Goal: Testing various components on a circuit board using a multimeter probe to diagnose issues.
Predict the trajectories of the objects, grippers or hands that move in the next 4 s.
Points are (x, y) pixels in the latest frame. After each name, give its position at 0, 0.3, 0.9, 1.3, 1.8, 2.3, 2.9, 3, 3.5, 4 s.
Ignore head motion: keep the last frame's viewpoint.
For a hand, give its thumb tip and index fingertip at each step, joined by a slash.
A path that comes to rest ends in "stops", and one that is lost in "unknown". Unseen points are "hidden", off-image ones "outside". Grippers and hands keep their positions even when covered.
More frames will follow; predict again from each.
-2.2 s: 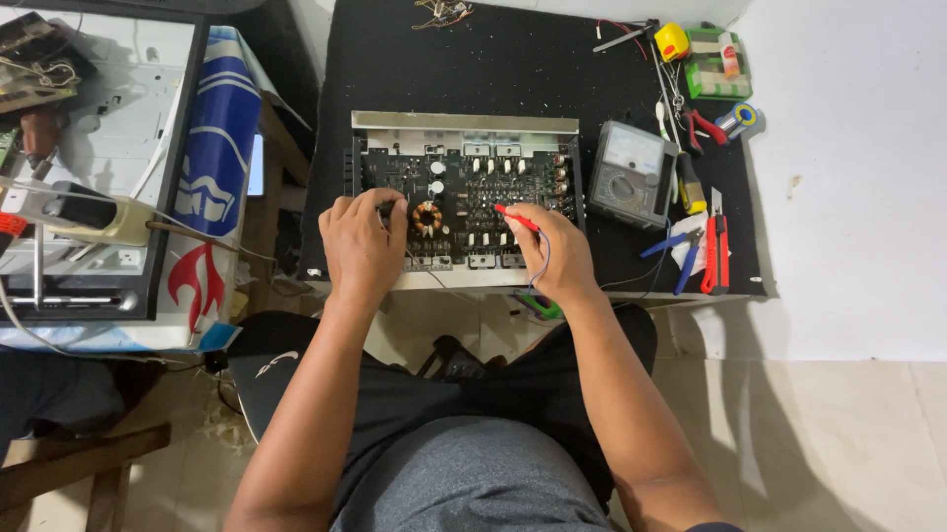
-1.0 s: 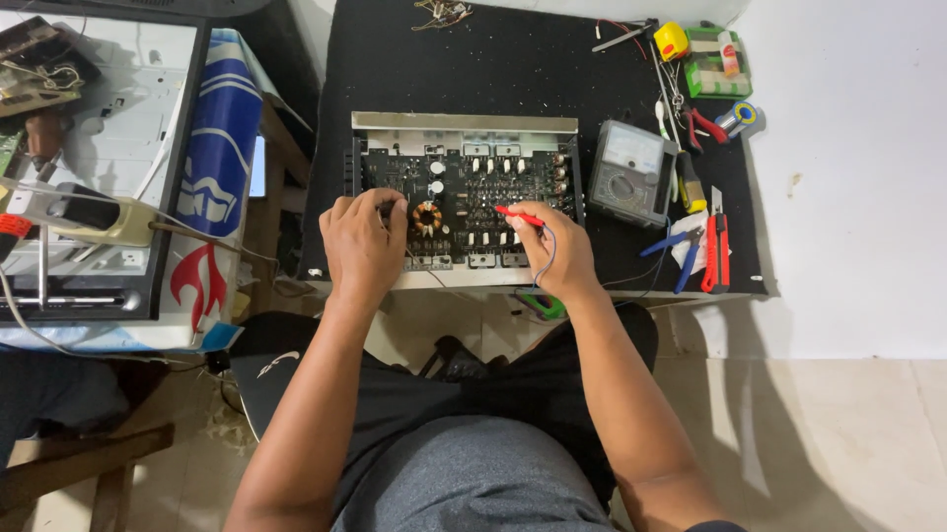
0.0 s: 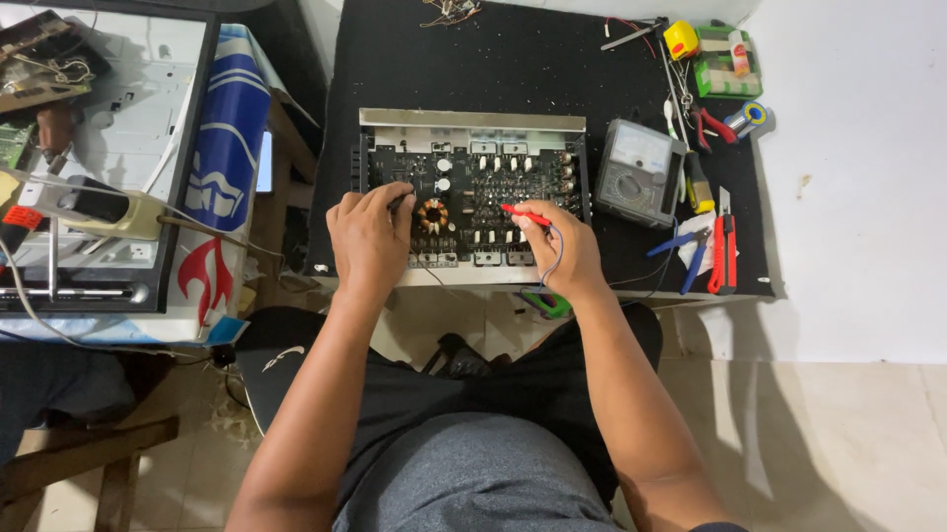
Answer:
black multimeter probe: (395, 205) (401, 206) (403, 205) (399, 207) (400, 208) (437, 236) stops
left hand: (409, 198)/(406, 195) (417, 198)/(413, 191) (420, 198)/(417, 191) (416, 199)/(415, 195) (417, 202)/(417, 194) (454, 238)/(454, 227) stops
right hand: (520, 220)/(513, 212) (519, 221)/(513, 212) (520, 220)/(513, 212) (520, 220)/(513, 212) (519, 220)/(514, 212) (519, 219)/(512, 211) (516, 220)/(512, 211) (516, 221)/(511, 212) (533, 218)/(533, 215) (529, 218)/(527, 214)

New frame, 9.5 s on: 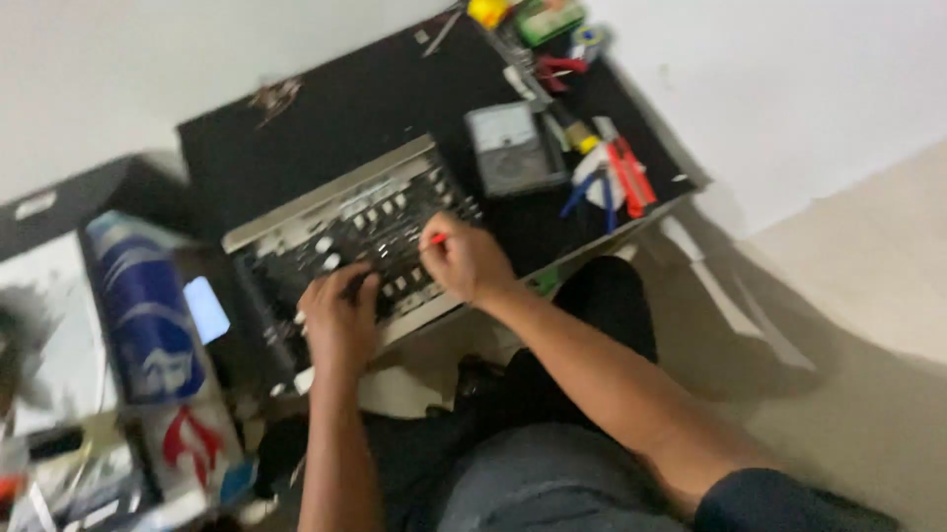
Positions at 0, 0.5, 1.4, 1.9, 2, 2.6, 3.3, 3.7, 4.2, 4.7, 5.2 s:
red multimeter probe: (440, 238) (379, 260) (366, 261) (377, 239) (375, 243) (364, 260) (360, 261) (365, 259) stops
black multimeter probe: (355, 285) (281, 319) (272, 314) (274, 311) (273, 311) (269, 313) (270, 314) (269, 315) (269, 315) (269, 315) (260, 315)
left hand: (374, 280)/(367, 269) (303, 309)/(294, 300) (285, 310)/(278, 302) (291, 307)/(280, 301) (292, 307)/(280, 300) (288, 305)/(278, 300) (286, 308)/(280, 302) (286, 307)/(280, 302) (286, 309)/(281, 303) (285, 308)/(280, 305) (278, 307)/(272, 301)
right hand: (423, 245)/(427, 244) (374, 262)/(375, 259) (358, 262)/(357, 260) (367, 242)/(368, 236) (369, 246)/(369, 240) (356, 265)/(350, 260) (352, 266)/(348, 263) (357, 266)/(353, 263) stops

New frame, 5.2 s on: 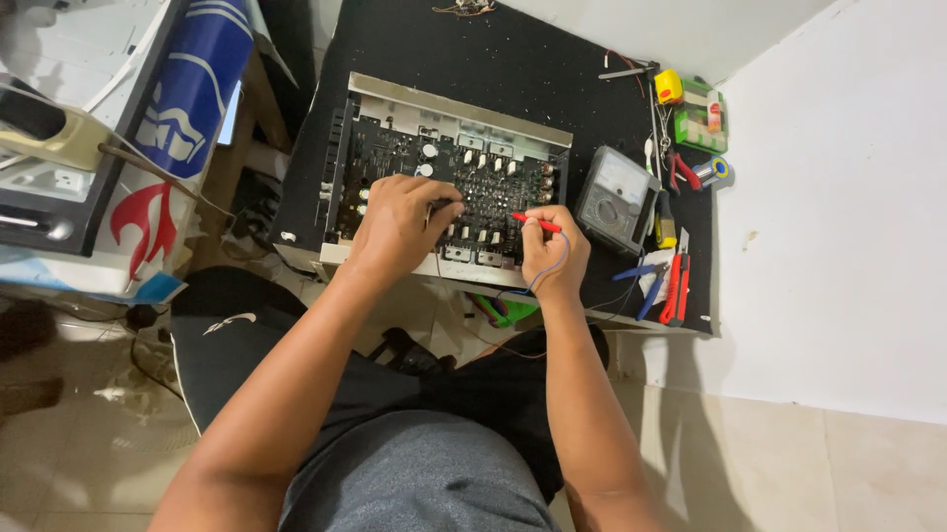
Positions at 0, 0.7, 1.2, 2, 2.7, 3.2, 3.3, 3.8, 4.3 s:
red multimeter probe: (539, 222) (537, 223) (537, 222) (536, 223) (518, 249) (493, 252) stops
black multimeter probe: (440, 204) (420, 194) (423, 197) (435, 216) stops
left hand: (457, 208)/(457, 199) (432, 190)/(430, 191) (435, 196)/(432, 197) (446, 226)/(450, 214) (449, 229)/(448, 224) stops
right hand: (531, 223)/(528, 219) (529, 222)/(528, 218) (529, 223)/(527, 220) (529, 224)/(527, 221) (508, 249)/(504, 242) (483, 256)/(480, 250) stops

